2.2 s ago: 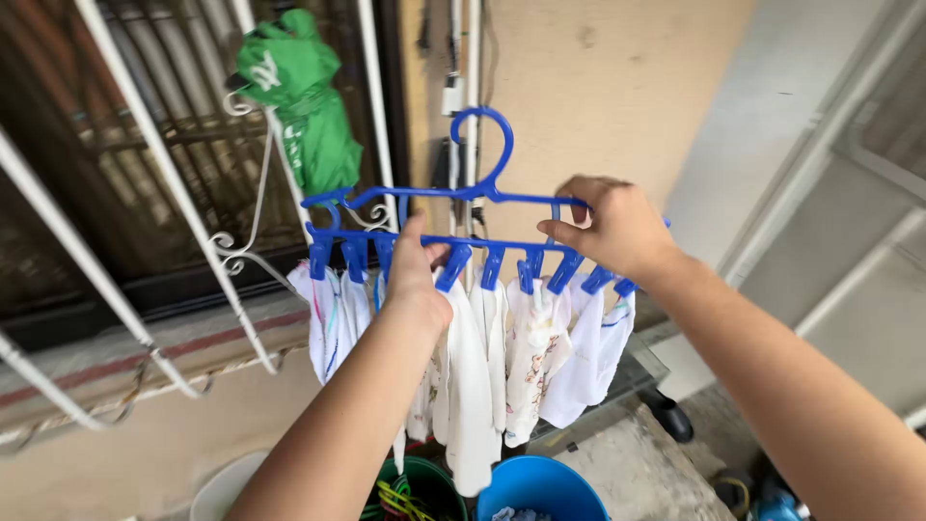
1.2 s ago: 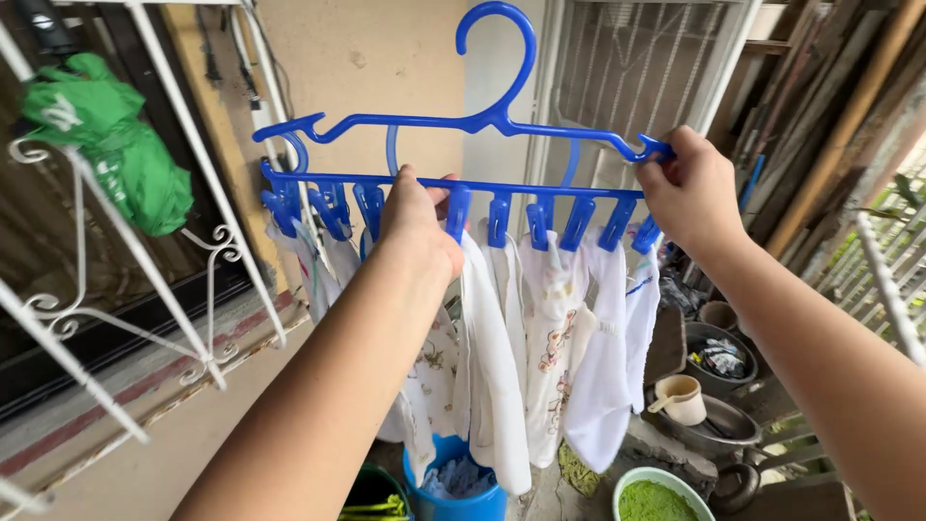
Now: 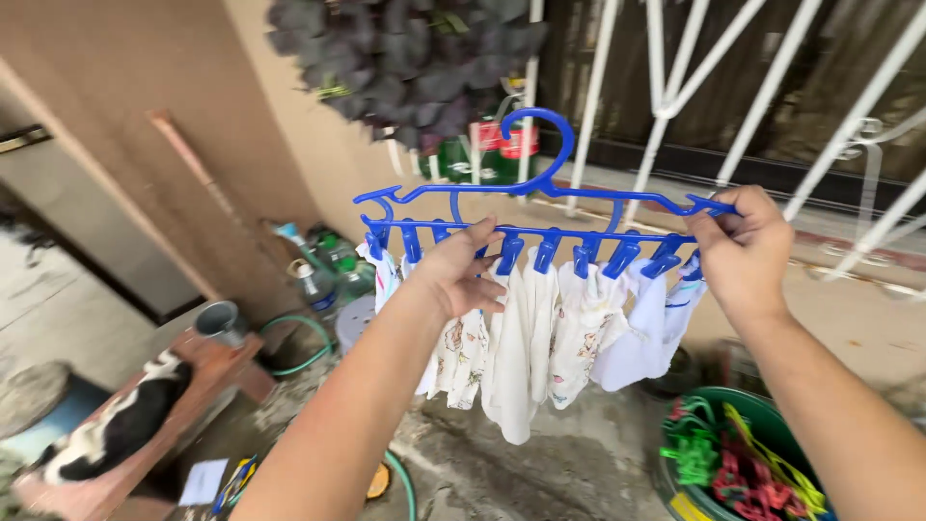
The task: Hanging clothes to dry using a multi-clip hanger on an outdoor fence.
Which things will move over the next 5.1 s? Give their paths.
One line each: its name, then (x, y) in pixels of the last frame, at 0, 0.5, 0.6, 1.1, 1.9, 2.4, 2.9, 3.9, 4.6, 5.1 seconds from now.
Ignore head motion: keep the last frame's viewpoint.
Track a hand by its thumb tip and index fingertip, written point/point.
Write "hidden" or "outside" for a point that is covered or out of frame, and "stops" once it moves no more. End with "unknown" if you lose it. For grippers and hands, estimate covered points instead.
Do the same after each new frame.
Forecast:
blue clip hanger with white baby clothes: (528, 260) (275, 263) (240, 256) (107, 207) (14, 154) (6, 134) (1, 135) outside hidden hidden
wooden pole with orange forked tip: (231, 214) (231, 214) (231, 214) (231, 214) (231, 214) (231, 214) (218, 193) (6, 206) outside hidden
left hand: (491, 216)/(509, 238) (211, 215)/(149, 194) (198, 214)/(142, 192) (94, 187)/(71, 205) (15, 159)/outside (26, 155)/(3, 175) (5, 147)/outside outside unknown
right hand: (694, 211)/(707, 213) (417, 198)/(424, 195) (376, 188)/(381, 184) (279, 141)/(278, 135) (179, 123)/(184, 126) (202, 156)/(209, 149) (193, 164)/(171, 150) outside outside unknown

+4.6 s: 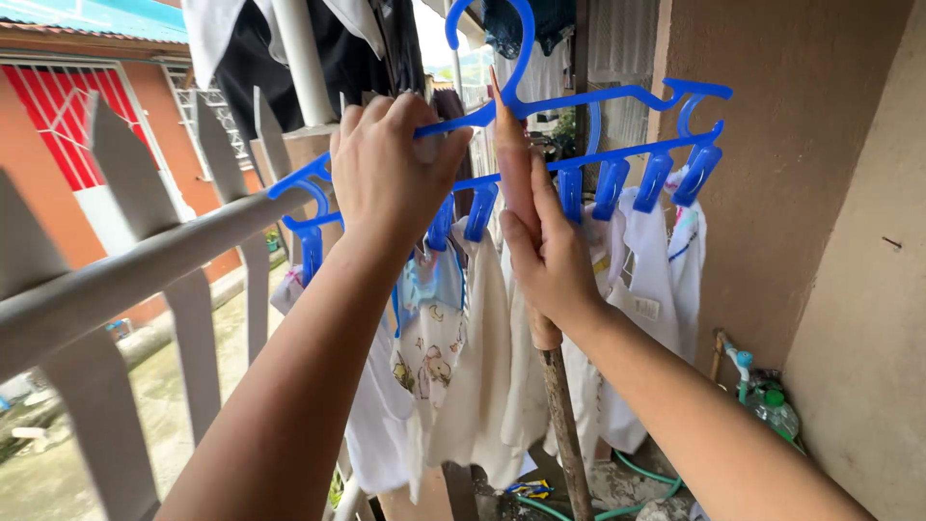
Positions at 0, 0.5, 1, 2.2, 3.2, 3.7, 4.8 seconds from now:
blue clip hanger with white baby clothes: (499, 203) outside hidden hidden hidden hidden hidden
wooden pole with orange forked tip: (550, 355) outside hidden hidden hidden hidden outside
right hand: (506, 219)/(539, 153) outside unknown

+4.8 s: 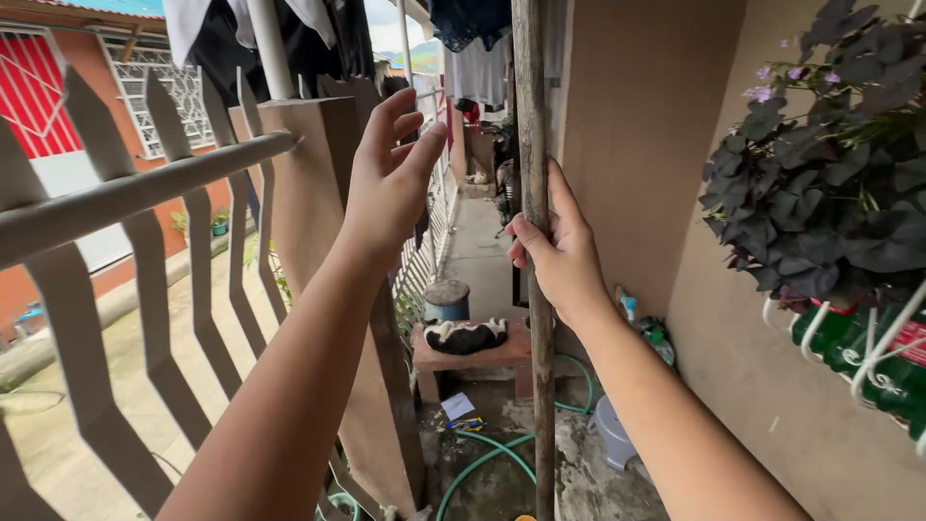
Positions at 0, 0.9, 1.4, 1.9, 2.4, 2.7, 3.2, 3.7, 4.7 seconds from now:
wooden pole with orange forked tip: (538, 260) (848, 427) outside outside outside outside outside stops
left hand: (440, 131)/(414, 89) (816, 294)/(828, 265) outside outside outside outside outside outside outside
right hand: (512, 223)/(544, 157) (842, 395)/(912, 370) outside outside outside outside outside outside unknown

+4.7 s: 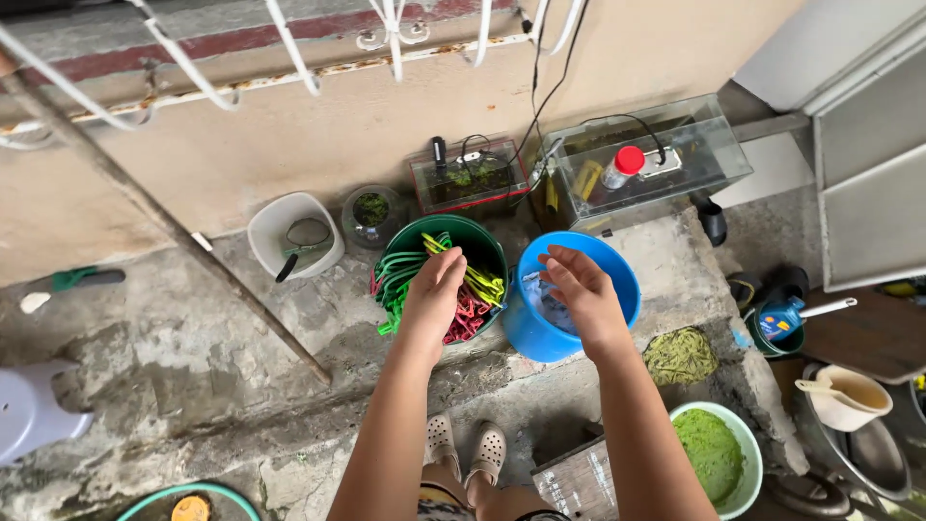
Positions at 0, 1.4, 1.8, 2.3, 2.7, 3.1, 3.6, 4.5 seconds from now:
blue bucket with wet laundry: (572, 294) (584, 279) (579, 290) (576, 297) (575, 294) (577, 281) stops
left hand: (462, 261)/(461, 250) (542, 273)/(530, 282) (518, 274)/(530, 287) (503, 286)/(519, 294) (504, 285)/(522, 297) (508, 273)/(515, 284) (441, 293)/(431, 289) (426, 325)/(421, 319)
right hand: (556, 262)/(548, 250) (608, 290)/(606, 288) (599, 334)/(599, 325) (608, 341)/(646, 318) (594, 347)/(646, 329) (567, 328)/(574, 286) (512, 312)/(508, 294) (446, 316)/(447, 307)

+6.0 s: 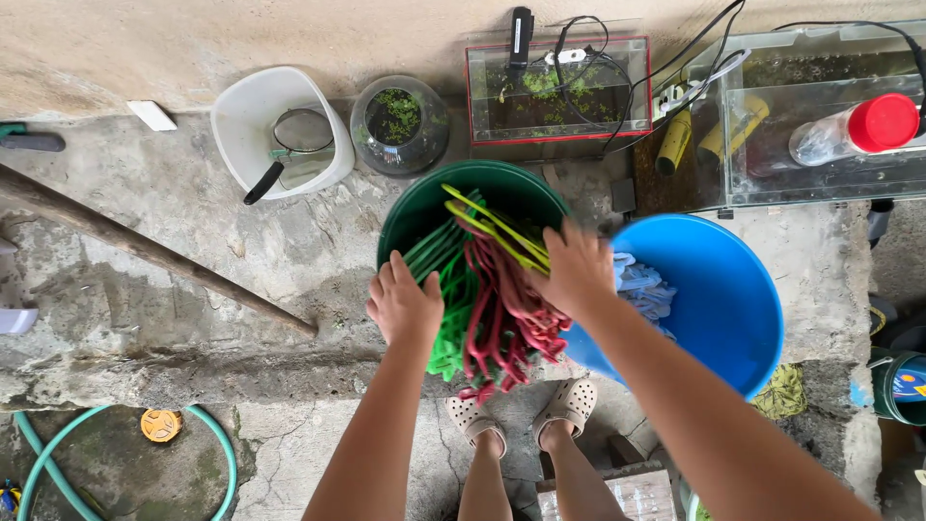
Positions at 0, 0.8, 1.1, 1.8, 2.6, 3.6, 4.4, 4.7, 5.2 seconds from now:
pinkish-red clip hanger: (495, 304) (495, 304) (495, 304) (500, 289) (496, 287) (488, 284) (485, 284) (494, 274) (470, 272)
bunch of yellow clip hangers: (509, 236) (537, 245) (546, 243) (585, 243) (577, 299) (583, 306) (578, 306) (597, 312) (628, 318)
bunch of brownish-red clip hangers: (518, 289) (518, 289) (518, 289) (531, 267) (560, 249) (564, 255) (549, 264) (572, 256) (608, 259)
left hand: (435, 275)/(393, 253) (416, 275)/(380, 254) (493, 303)/(489, 283) (526, 293)/(518, 296) (512, 307)/(504, 303) (480, 296)/(484, 291) (487, 292)/(494, 297) (492, 289)/(499, 292) (420, 255)/(435, 261)
right hand: (526, 271)/(548, 235) (568, 304)/(577, 299) (508, 321)/(505, 280) (558, 316)/(557, 291) (609, 256)/(595, 241) (648, 274)/(640, 270) (593, 295)/(591, 274) (629, 281)/(619, 277) (688, 291)/(675, 288)

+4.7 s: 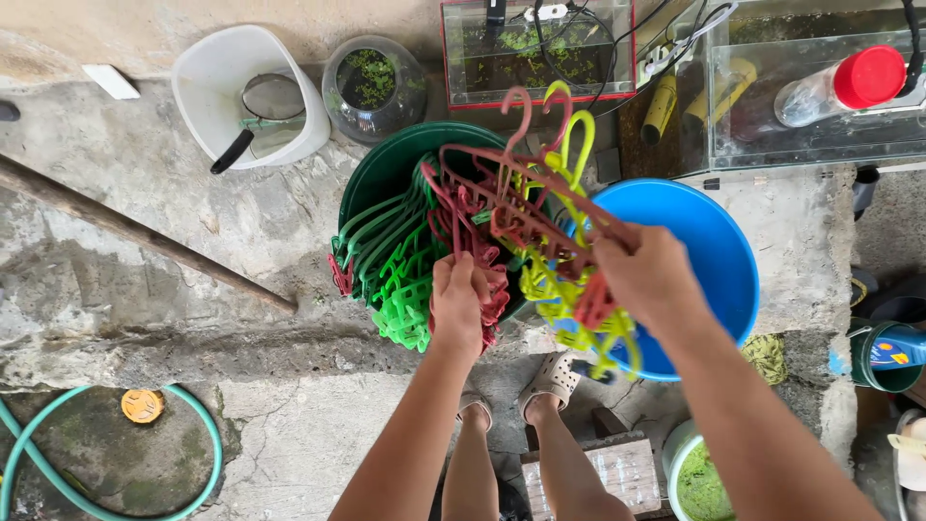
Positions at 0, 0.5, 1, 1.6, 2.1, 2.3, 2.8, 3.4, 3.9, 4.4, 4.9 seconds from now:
pinkish-red clip hanger: (463, 239) (434, 232) (382, 230) (352, 235) outside hidden hidden hidden hidden hidden hidden
bunch of yellow clip hangers: (567, 275) (600, 281) (591, 262) (530, 226) (535, 251) (535, 251) (535, 251) hidden hidden hidden hidden
bunch of brownish-red clip hangers: (543, 217) (580, 220) (559, 218) (504, 219) (497, 285) (497, 285) (497, 285) hidden hidden hidden hidden
left hand: (463, 256)/(471, 259) (380, 215)/(398, 223) (317, 228)/(338, 235) (228, 282)/(281, 269) outside/(34, 292) unknown
right hand: (601, 243)/(592, 240) (662, 252)/(649, 250) (635, 241)/(632, 243) (517, 252)/(540, 200) (714, 75)/outside unknown

